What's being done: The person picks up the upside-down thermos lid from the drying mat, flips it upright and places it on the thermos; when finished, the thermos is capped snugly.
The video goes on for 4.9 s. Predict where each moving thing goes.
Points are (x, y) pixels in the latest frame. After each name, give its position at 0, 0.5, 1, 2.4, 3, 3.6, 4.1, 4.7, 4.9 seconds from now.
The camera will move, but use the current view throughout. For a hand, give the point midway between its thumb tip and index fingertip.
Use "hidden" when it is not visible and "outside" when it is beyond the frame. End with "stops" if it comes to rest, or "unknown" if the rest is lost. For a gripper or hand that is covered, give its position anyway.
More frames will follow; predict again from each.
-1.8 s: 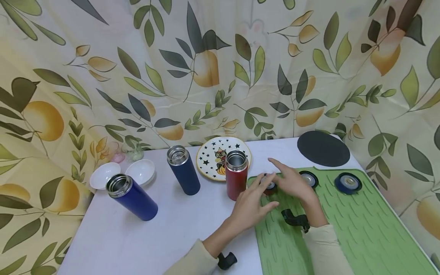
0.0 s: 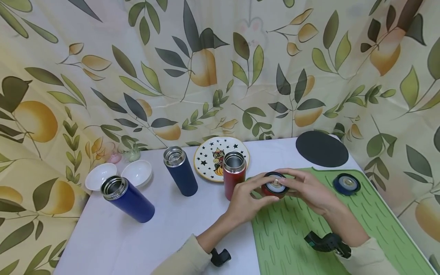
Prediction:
red thermos lid: (275, 186) (278, 180) (275, 180) (275, 185) (253, 150) (235, 155) (234, 159) stops
left hand: (284, 188) (275, 176) (275, 175) (280, 187) (234, 168) (237, 172) stops
right hand: (284, 176) (289, 171) (287, 176) (281, 184) (260, 153) (241, 158) (238, 160) (240, 154) (241, 159)

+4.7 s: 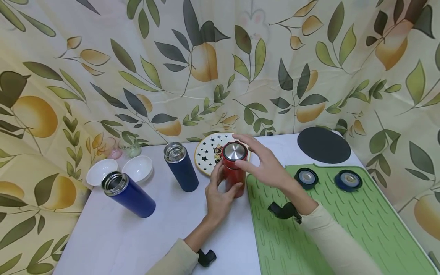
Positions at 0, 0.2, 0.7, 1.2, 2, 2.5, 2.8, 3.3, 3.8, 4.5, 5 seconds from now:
right hand: (241, 151) (242, 156) (239, 153) (238, 158) (238, 156) (238, 159) (237, 159) (238, 159) stops

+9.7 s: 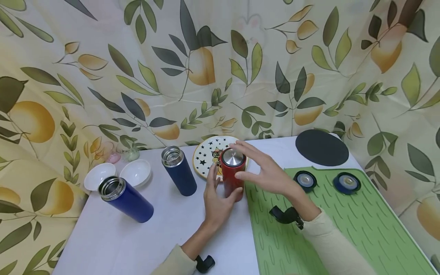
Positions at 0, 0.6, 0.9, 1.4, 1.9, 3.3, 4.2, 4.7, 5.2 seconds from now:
navy blue thermos lid: (305, 181) (305, 181) (301, 180) (301, 179) (295, 173) (286, 172) (284, 171) (288, 178) (283, 148)
left hand: (235, 175) (298, 175) (304, 173) (305, 178) (303, 175) (287, 170) (286, 166) (292, 176) (215, 179)
right hand: (244, 158) (312, 158) (307, 166) (306, 172) (303, 166) (297, 164) (298, 162) (299, 174) (294, 146)

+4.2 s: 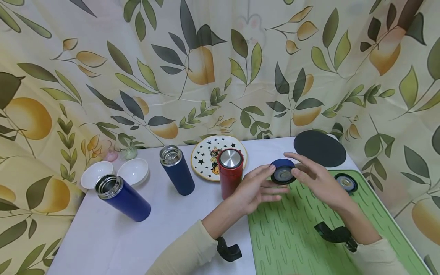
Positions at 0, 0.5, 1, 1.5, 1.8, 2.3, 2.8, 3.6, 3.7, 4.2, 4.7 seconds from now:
navy blue thermos lid: (283, 171) (288, 178) (287, 143) (165, 156) (166, 153) stops
left hand: (284, 166) (290, 177) (213, 179) (172, 169) (176, 169) (179, 168) stops
right hand: (296, 163) (297, 174) (292, 147) (170, 158) (168, 154) (169, 151) (170, 154) (172, 150) (175, 147) (171, 154) (174, 149)

